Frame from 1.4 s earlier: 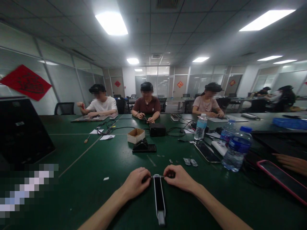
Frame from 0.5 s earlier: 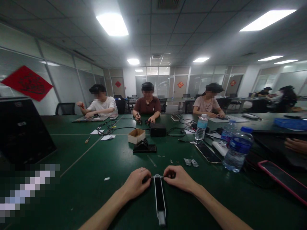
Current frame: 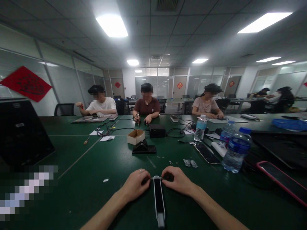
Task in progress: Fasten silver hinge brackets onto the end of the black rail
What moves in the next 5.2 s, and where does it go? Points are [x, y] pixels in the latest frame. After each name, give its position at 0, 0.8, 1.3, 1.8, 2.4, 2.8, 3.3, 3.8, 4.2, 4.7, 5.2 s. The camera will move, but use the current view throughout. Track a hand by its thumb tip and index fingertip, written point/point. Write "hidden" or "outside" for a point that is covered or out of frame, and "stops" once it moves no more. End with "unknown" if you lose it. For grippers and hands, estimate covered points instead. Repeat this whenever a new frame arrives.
silver hinge bracket: [187, 163] [186, 164] [169, 164] [147, 176] [149, 183] [150, 184] [148, 181] [149, 182] hidden hidden hidden
silver hinge bracket: [194, 164] [194, 164] [194, 164] [194, 164] [194, 164] [194, 164] [194, 164] [188, 162] [172, 163] [166, 178] hidden
left hand: [148, 181]/[150, 182] [148, 182]/[151, 183] [150, 176]/[150, 174] [148, 171]/[149, 173] [149, 177]/[151, 178] [149, 177]/[152, 178] [147, 180]/[151, 180] [149, 182]/[152, 182] stops
right hand: [163, 181]/[162, 178] [188, 161]/[187, 163] [172, 163]/[169, 165] [163, 177]/[160, 179] [167, 180]/[166, 183] [166, 181]/[164, 183] [168, 176]/[168, 176] [189, 165]/[186, 162] [174, 169]/[171, 168] [167, 181]/[163, 181] [166, 179]/[162, 178]

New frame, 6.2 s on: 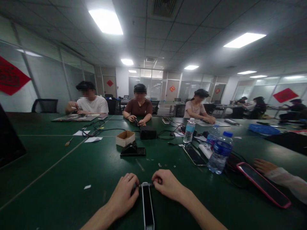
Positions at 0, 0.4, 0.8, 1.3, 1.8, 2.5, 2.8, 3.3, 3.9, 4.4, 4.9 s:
right hand: [156, 183]/[152, 183] [154, 186]/[151, 186] [154, 185]/[150, 185] [154, 187]/[149, 183] [166, 168]/[163, 166] [167, 166]/[165, 167] [151, 175]/[150, 178] [142, 185]/[145, 188] [155, 185]/[157, 186] [156, 186]/[156, 187] [156, 186]/[155, 188]

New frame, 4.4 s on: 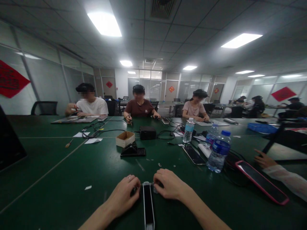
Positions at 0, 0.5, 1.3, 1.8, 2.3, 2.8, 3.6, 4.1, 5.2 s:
left hand: [137, 189]/[140, 191] [137, 189]/[139, 189] [136, 189]/[140, 187] [138, 188]/[141, 186] [124, 171]/[127, 166] [137, 186]/[139, 187] stops
right hand: [156, 186]/[156, 187] [156, 186]/[155, 187] [156, 186]/[154, 188] [155, 185]/[153, 186] [161, 167]/[161, 167] [158, 177]/[158, 179] [156, 183]/[155, 185] [155, 185]/[154, 186] [154, 185]/[156, 187]

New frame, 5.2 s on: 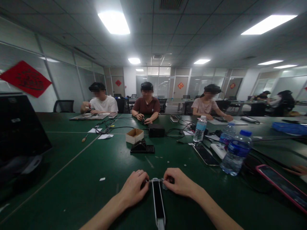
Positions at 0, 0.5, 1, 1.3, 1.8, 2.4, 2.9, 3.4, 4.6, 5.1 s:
right hand: [164, 182]/[166, 184] [164, 181]/[164, 181] [164, 181]/[163, 182] [164, 182]/[163, 182] [168, 174]/[168, 174] [180, 166]/[178, 167] [169, 175]/[165, 175] [168, 173]/[164, 175] [154, 184]/[151, 185] [160, 178]/[157, 178]

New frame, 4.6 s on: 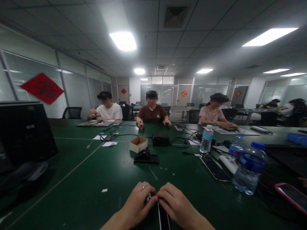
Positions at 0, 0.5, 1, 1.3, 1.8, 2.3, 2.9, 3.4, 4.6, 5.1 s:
left hand: [155, 196]/[155, 199] [150, 199]/[152, 197] [150, 199]/[151, 197] [151, 199]/[151, 198] [151, 198]/[152, 197] [152, 197]/[152, 196] [152, 196]/[152, 194] [152, 197]/[153, 194] stops
right hand: [159, 199]/[155, 200] [166, 192]/[163, 193] [172, 197]/[171, 198] [172, 198]/[171, 198] [172, 198]/[170, 198] [171, 198]/[170, 198] [171, 198]/[170, 198] [171, 198]/[170, 199] [178, 180]/[175, 176] [177, 183]/[175, 183]

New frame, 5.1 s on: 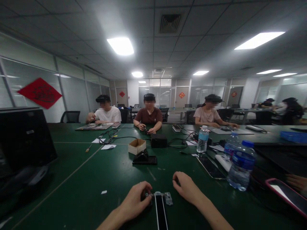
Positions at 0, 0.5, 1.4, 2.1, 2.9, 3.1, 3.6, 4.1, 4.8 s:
silver hinge bracket: [168, 199] [169, 199] [168, 199] [168, 199] [169, 199] [168, 199] [168, 198] [169, 197] [180, 162]
left hand: [150, 196]/[152, 192] [151, 196]/[153, 192] [150, 197]/[152, 193] [150, 195]/[153, 192] [150, 193]/[152, 191] [149, 194]/[152, 191] [149, 194]/[152, 191] [147, 192]/[151, 190] [146, 190]/[150, 188]
right hand: [174, 182]/[173, 182] [171, 195]/[169, 194] [168, 197]/[166, 195] [167, 192]/[166, 196] [166, 189]/[165, 195] [166, 189]/[166, 195] [166, 190]/[166, 195] [162, 194]/[164, 196] [186, 165]/[183, 158]

